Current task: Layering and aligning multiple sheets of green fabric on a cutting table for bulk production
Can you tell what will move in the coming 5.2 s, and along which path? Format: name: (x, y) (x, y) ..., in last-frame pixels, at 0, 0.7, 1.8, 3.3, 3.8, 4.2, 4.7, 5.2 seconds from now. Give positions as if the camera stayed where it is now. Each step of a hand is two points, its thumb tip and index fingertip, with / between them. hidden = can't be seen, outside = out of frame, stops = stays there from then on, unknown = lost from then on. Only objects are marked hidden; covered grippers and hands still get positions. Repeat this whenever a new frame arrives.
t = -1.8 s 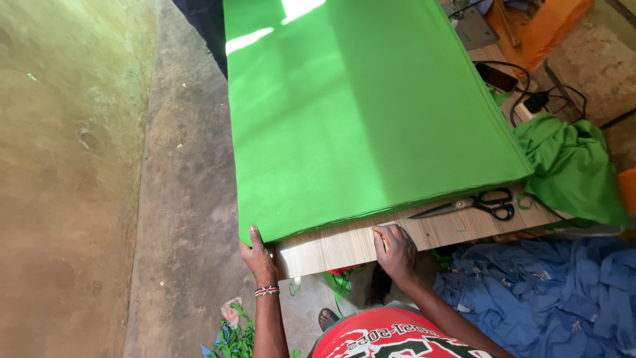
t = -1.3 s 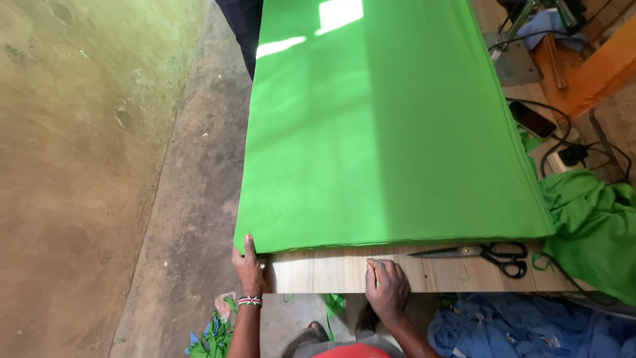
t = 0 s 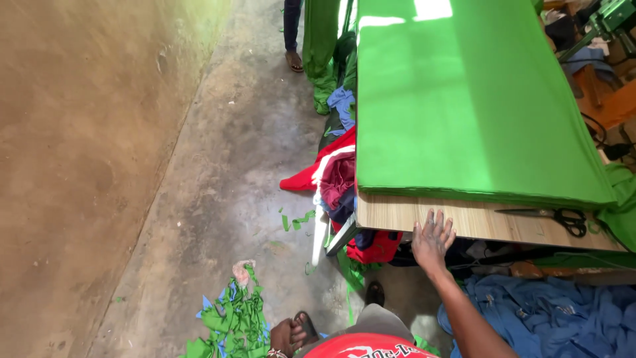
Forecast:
long green fabric sheet: (320, 50) (320, 50) (352, 164) (260, 272) (299, 231) (328, 207) (352, 183) (330, 192)
left hand: (294, 319)/(298, 319) (318, 257)/(320, 257) (372, 204)/(352, 190) (162, 325)/(172, 339) (161, 280)/(174, 282) (272, 253)/(267, 252) (338, 278)/(341, 269) (285, 272)/(282, 253)
right hand: (417, 222)/(432, 208) (413, 228)/(430, 212) (406, 172)/(374, 160) (351, 338)/(349, 328) (385, 333)/(371, 313) (377, 356)/(382, 356) (358, 313)/(375, 315) (352, 299)/(346, 296)

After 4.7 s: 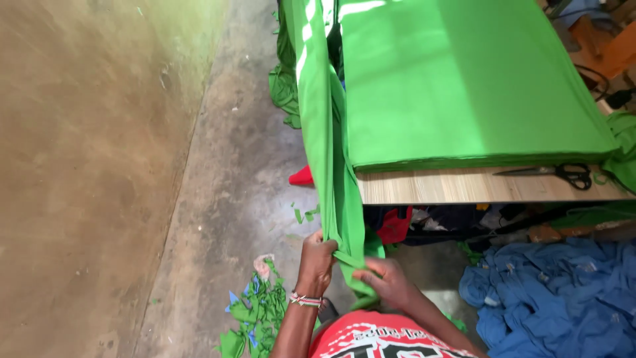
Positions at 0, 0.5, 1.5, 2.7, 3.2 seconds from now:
long green fabric sheet: (326, 149) (310, 157) (297, 163) (302, 162) (305, 168)
left hand: (336, 246)/(338, 237) (284, 243)/(282, 227) (301, 226)/(301, 225) (318, 253)/(325, 253) (321, 251)/(322, 246)
right hand: (355, 274)/(372, 275) (350, 263)/(346, 262) (331, 273)/(334, 280) (333, 265)/(331, 261) (338, 264)/(335, 261)

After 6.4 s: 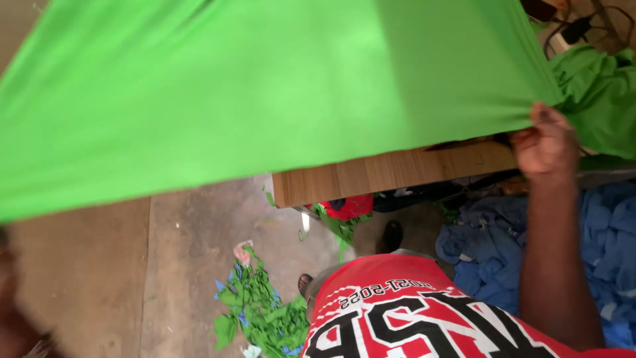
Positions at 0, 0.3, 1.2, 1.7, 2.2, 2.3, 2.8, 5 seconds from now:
long green fabric sheet: (278, 85) (421, 51) (385, 65) (383, 51) (385, 72) (388, 74) (391, 75) (379, 1)
left hand: (12, 219)/(9, 239) (271, 114)/(269, 118) (245, 169)/(242, 167) (256, 167)/(252, 162) (264, 167)/(264, 169) (265, 167)/(265, 170) (266, 166)/(269, 170) unknown
right hand: (528, 113)/(535, 108) (580, 74)/(585, 77) (538, 107)/(541, 105) (561, 93)/(567, 94) (560, 99)/(567, 100) (559, 101)/(566, 103) (558, 101)/(566, 104) (545, 98)/(552, 94)

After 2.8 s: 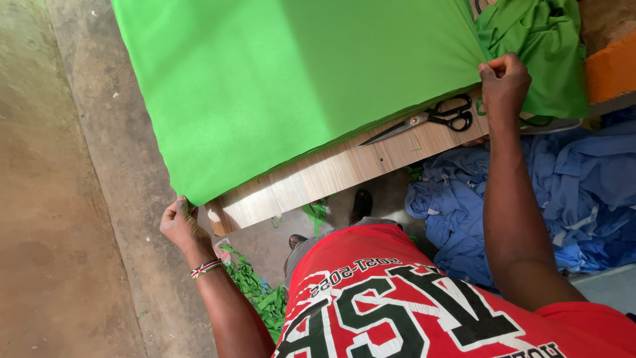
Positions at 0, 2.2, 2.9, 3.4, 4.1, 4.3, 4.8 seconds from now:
long green fabric sheet: (293, 72) outside (277, 18) (279, 14) outside stops
right hand: (482, 65)/(490, 68) (469, 62)/(476, 56) outside outside outside outside outside

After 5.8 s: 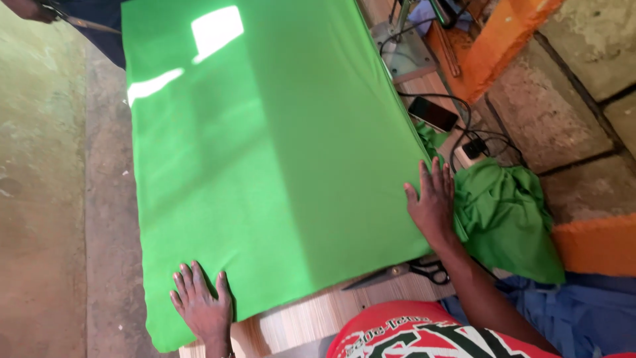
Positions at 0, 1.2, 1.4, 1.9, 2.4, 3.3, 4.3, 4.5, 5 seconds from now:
long green fabric sheet: (273, 154) (273, 154) (273, 154) (273, 154) (276, 170) (261, 183) (256, 191) (255, 189) (255, 179)
left hand: (222, 276)/(193, 263) (227, 276)/(199, 265) (218, 279)/(194, 269) (190, 293)/(160, 292) (164, 338)/(158, 338) (163, 349)/(168, 342) (165, 349)/(169, 341) (165, 350)/(167, 344) (171, 357)/(169, 349)
right hand: (407, 185)/(422, 163) (428, 211)/(433, 194) (428, 212)/(433, 194) (427, 212)/(431, 196) (429, 212)/(434, 196) (429, 211)/(435, 196) (429, 211)/(433, 196) (428, 211)/(433, 197) (432, 310)/(438, 297)

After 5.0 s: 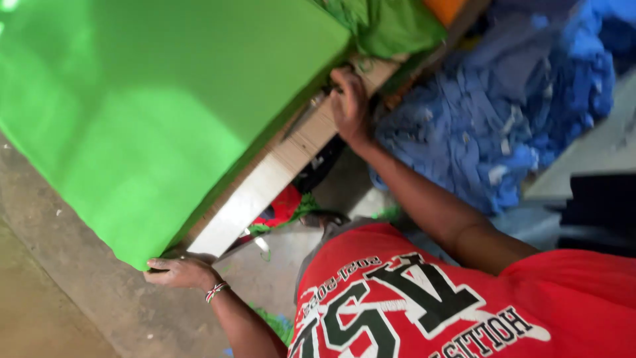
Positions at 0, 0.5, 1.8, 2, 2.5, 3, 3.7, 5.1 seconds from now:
long green fabric sheet: (144, 94) (152, 59) stops
left hand: (151, 264)/(149, 265) (174, 251)/(157, 267) (141, 222)/(102, 231) (157, 158)/(120, 155) (274, 78)/(240, 61) (270, 71)/(238, 51) (141, 202)/(111, 213) (178, 261)/(162, 263)
right hand: (335, 91)/(336, 79) (379, 230)/(383, 235) (357, 206)/(359, 204) (349, 198)/(348, 200) (351, 194)/(350, 195) (360, 186)/(360, 189) (342, 192)/(344, 191) (239, 202)/(233, 201)

